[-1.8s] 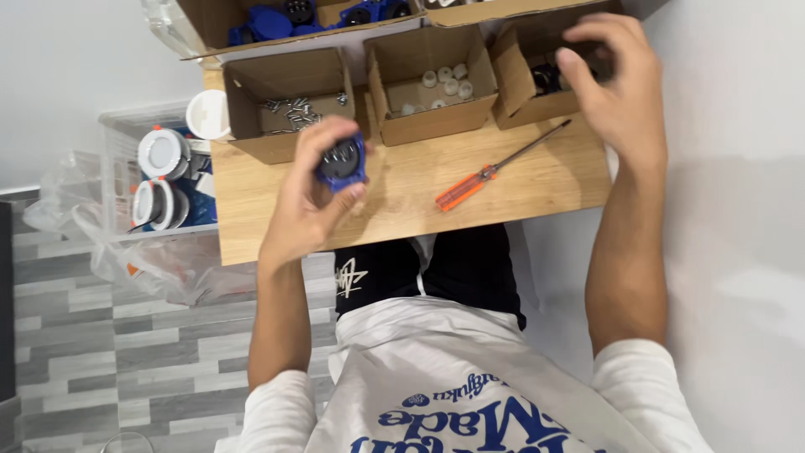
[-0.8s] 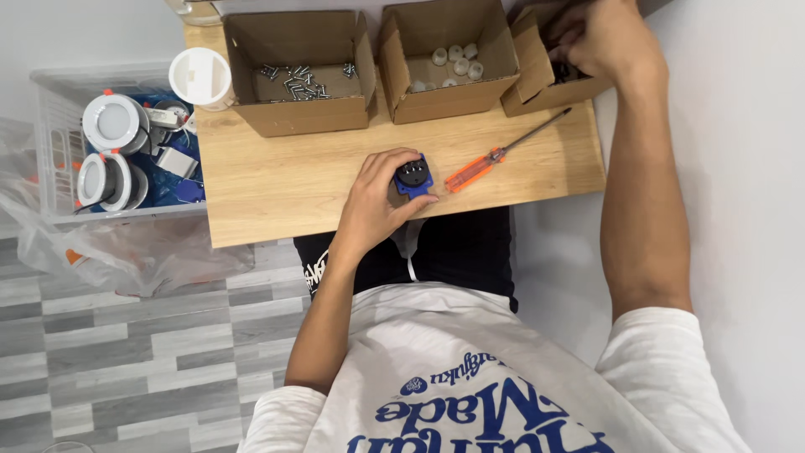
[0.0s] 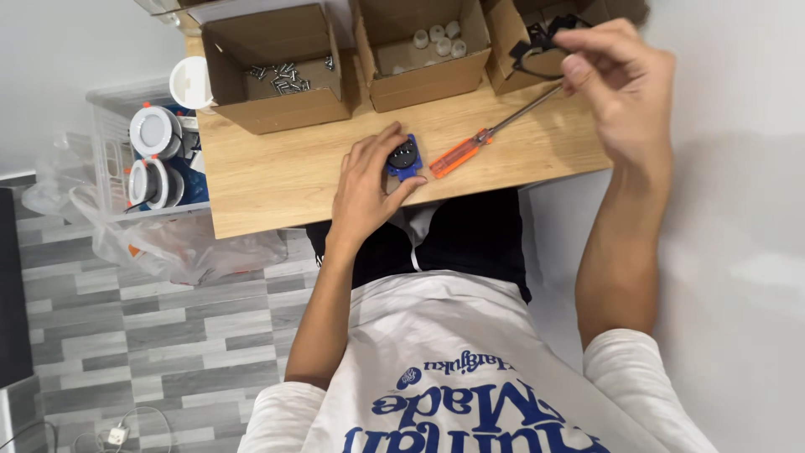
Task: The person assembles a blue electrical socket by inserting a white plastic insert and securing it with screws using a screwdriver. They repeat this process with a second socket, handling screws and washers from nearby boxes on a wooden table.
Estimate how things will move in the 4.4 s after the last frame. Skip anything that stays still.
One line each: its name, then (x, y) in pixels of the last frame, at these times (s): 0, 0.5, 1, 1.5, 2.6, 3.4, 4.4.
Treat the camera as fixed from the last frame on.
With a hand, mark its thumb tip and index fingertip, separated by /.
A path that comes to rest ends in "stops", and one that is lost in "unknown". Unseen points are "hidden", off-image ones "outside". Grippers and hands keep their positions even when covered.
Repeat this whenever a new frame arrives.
black rubber gasket: (543, 58) (451, 175) (417, 188) (402, 146) (398, 134) (400, 139) (401, 145)
left hand: (429, 187)/(409, 146) (436, 197)/(414, 159) (401, 201)/(400, 198) (391, 157)/(395, 158) (389, 143)/(394, 143) (384, 147)/(393, 155) (409, 165)/(387, 163)
right hand: (565, 64)/(563, 43) (480, 172)/(477, 154) (441, 194)/(445, 170) (420, 152)/(418, 159) (416, 143)/(412, 149) (417, 145)/(416, 156) (416, 161)/(416, 165)

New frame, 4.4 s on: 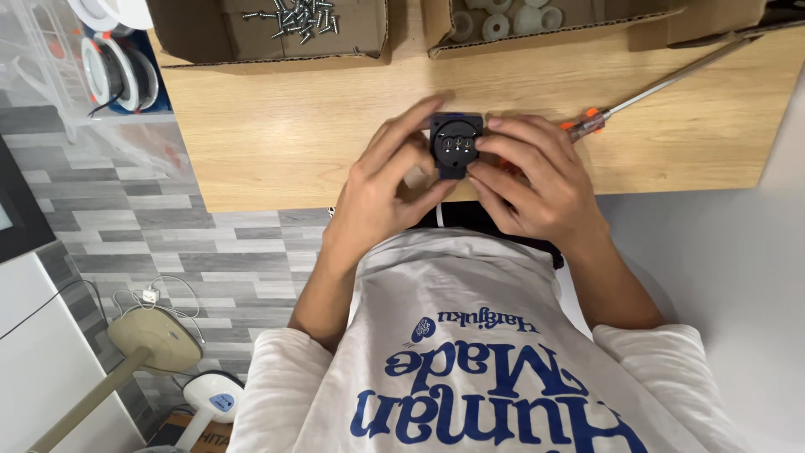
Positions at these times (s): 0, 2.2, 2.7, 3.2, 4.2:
blue electrical socket: (455, 143) (418, 142) (376, 154) (368, 170) (414, 159)
black rubber gasket: (455, 145) (424, 151) (377, 159) hidden hidden
white plastic socket housing: hidden hidden (555, 92) (424, 155) (410, 164)
left hand: (462, 177)/(433, 176) (435, 187)/(393, 133) (392, 210)/(346, 139) (390, 235)/(338, 146) (434, 211)/(419, 145)
right hand: (473, 175)/(472, 177) outside (546, 171)/(609, 61) (449, 188)/(412, 119) (483, 191)/(514, 104)

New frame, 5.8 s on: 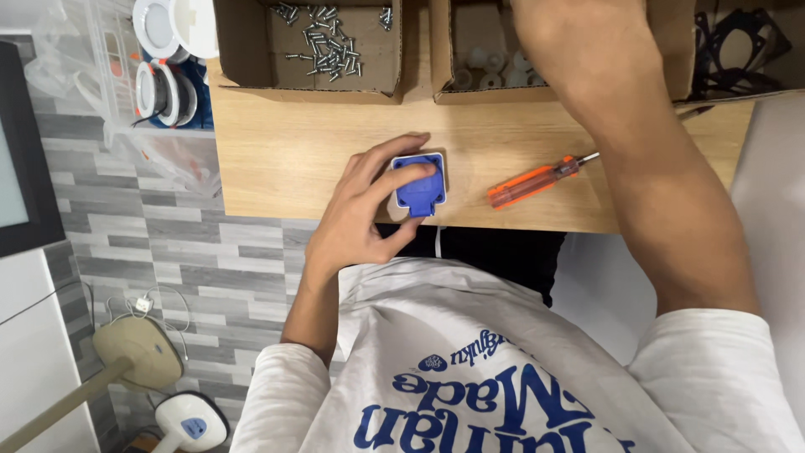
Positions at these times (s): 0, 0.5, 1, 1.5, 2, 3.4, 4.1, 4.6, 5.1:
blue electrical socket: (419, 184) (430, 181) (431, 182) (406, 190) (400, 204) (413, 233) (401, 221) (414, 188) (421, 184)
white plastic socket housing: (420, 180) (434, 177) (431, 183) (426, 192) (422, 201) (427, 202) (413, 193) (416, 185) (424, 182)
small white plastic insert: hidden (499, 36) (522, 121) (485, 202) (453, 217) (460, 219) (436, 214) hidden hidden
orange-handled screwdriver: (567, 166) (567, 166) (567, 166) (567, 166) (567, 166) (567, 166) (567, 166) (588, 209) (668, 126)
left hand: (418, 222)/(433, 178) (473, 217)/(428, 169) (458, 215)/(430, 170) (439, 228)/(400, 172) (436, 249)/(391, 187) (442, 261)/(403, 232) (431, 251)/(390, 216) (438, 224)/(401, 179) (442, 215)/(410, 171)
right hand: (585, 0)/(547, 15) (519, 48)/(516, 22) (524, 124)/(516, 103) (480, 221)/(494, 200) (458, 230)/(459, 211) (462, 232)/(473, 216) (483, 213)/(481, 198) (580, 219)/(602, 201) (747, 165)/(709, 153)

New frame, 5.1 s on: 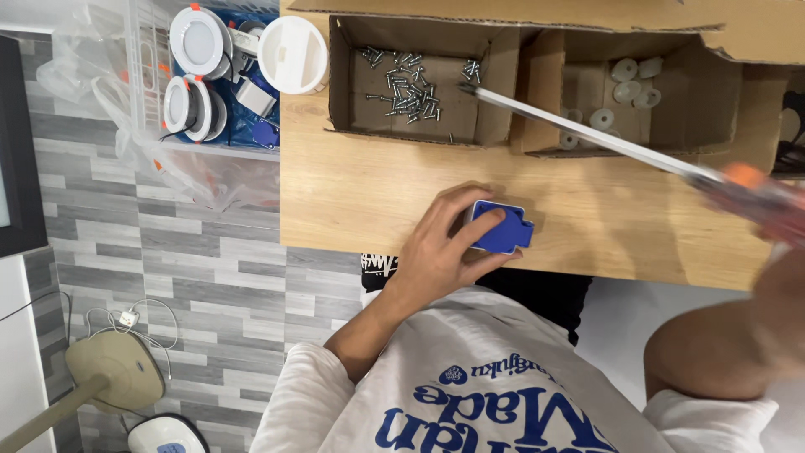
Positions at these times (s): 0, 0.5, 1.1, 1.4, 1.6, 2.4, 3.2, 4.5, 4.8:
orange-handled screwdriver: (736, 189) (547, 110) (678, 167) (716, 238) (732, 267) (693, 291) (706, 271) (641, 275) (638, 274)
small metal screw: hidden hidden (470, 109) (475, 160) (477, 180) (498, 233) (517, 251) (519, 222) hidden
left hand: (523, 261)/(504, 220) (524, 260)/(507, 219) (490, 253)/(460, 206) (485, 219)/(465, 191) (500, 228)/(491, 210) (498, 229)/(503, 222) (532, 269)/(526, 248) (536, 281)/(527, 225) (537, 279)/(518, 225)
right hand: outside/(769, 215) (582, 147)/(635, 117) (781, 225)/(746, 171) unknown

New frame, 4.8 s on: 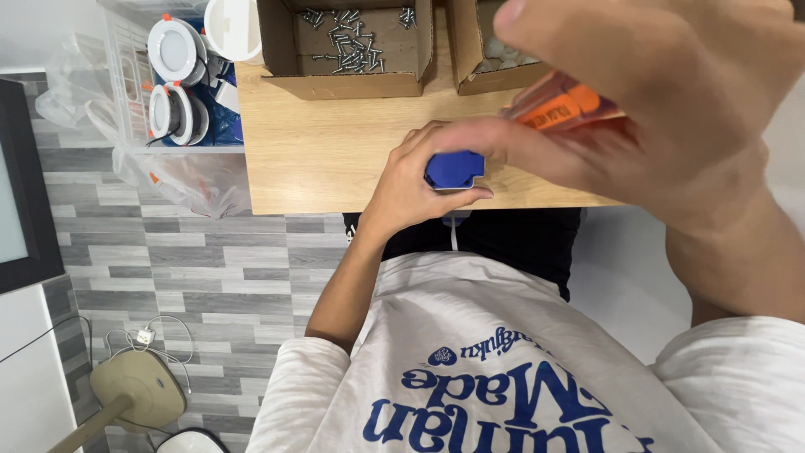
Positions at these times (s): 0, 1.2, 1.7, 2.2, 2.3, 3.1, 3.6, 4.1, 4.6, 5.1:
blue electrical socket: (454, 169) (448, 175) (454, 168) (447, 175) (445, 178) (481, 168) (501, 167) (495, 169) (501, 169) (494, 172)
white plastic socket housing: (453, 175) (448, 182) (453, 176) (449, 183) (446, 186) (479, 175) (496, 175) (492, 177) stops
orange-handled screwdriver: (528, 111) (509, 123) (513, 117) (510, 119) (508, 120) (576, 120) (599, 138) (597, 114) (604, 136) (595, 117)
left hand: (496, 203)/(470, 151) (490, 204)/(468, 157) (496, 203)/(476, 151) (489, 202)/(465, 159) (485, 197)/(474, 151) (521, 202)/(493, 150) (542, 204)/(525, 151) (534, 205)/(510, 152) (542, 205)/(527, 152) (535, 206)/(510, 153)
right hand: (439, 154)/(521, 33) (423, 158)/(506, 57) (471, 124)/(499, 41) (441, 123)/(485, 57) (451, 127)/(464, 48) (490, 123)/(582, 20) (509, 134)/(622, 25) (495, 107)/(607, 20) (526, 115)/(591, 32) (529, 75)/(570, 43)

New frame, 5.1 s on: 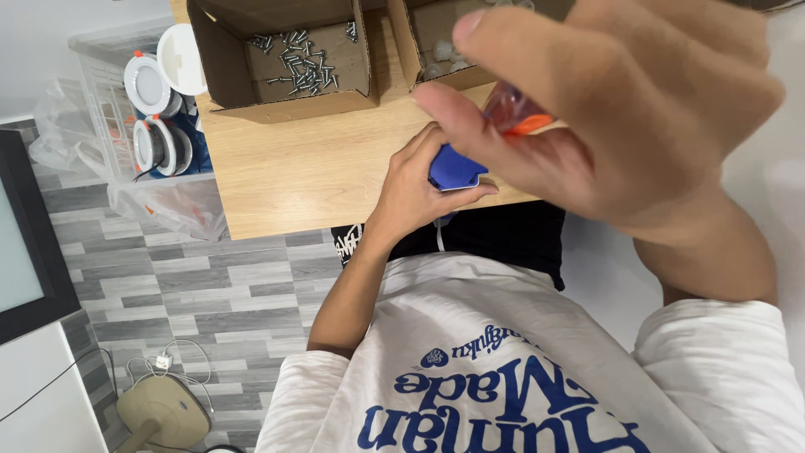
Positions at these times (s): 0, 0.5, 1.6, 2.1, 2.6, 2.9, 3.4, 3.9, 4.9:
orange-handled screwdriver: (506, 113) (501, 145) (510, 151) (499, 137) (690, 131) (444, 40) (377, 27) (450, 40) (604, 127)
small metal screw: hidden hidden hidden hidden hidden (468, 143) (469, 144) (456, 143) (456, 155)
small metal screw: hidden hidden hidden hidden hidden hidden hidden (301, 44) (380, 131)
left hand: (497, 198)/(467, 149) (501, 199)/(478, 144) (501, 200)/(477, 145) (495, 186)/(472, 145) (501, 187)/(474, 144) (499, 188)/(469, 140) (495, 187)/(469, 140) (480, 209)/(442, 142) (393, 136)/(391, 128)
right hand: (430, 81)/(473, 42) (466, 105)/(475, 37) (564, 126)/(491, 125) (461, 146)/(526, 95) (633, 141)/(634, 155) (488, 49)/(507, 19) (412, 42)/(453, 25) (516, 61)/(591, 35) (702, 159)/(690, 121)

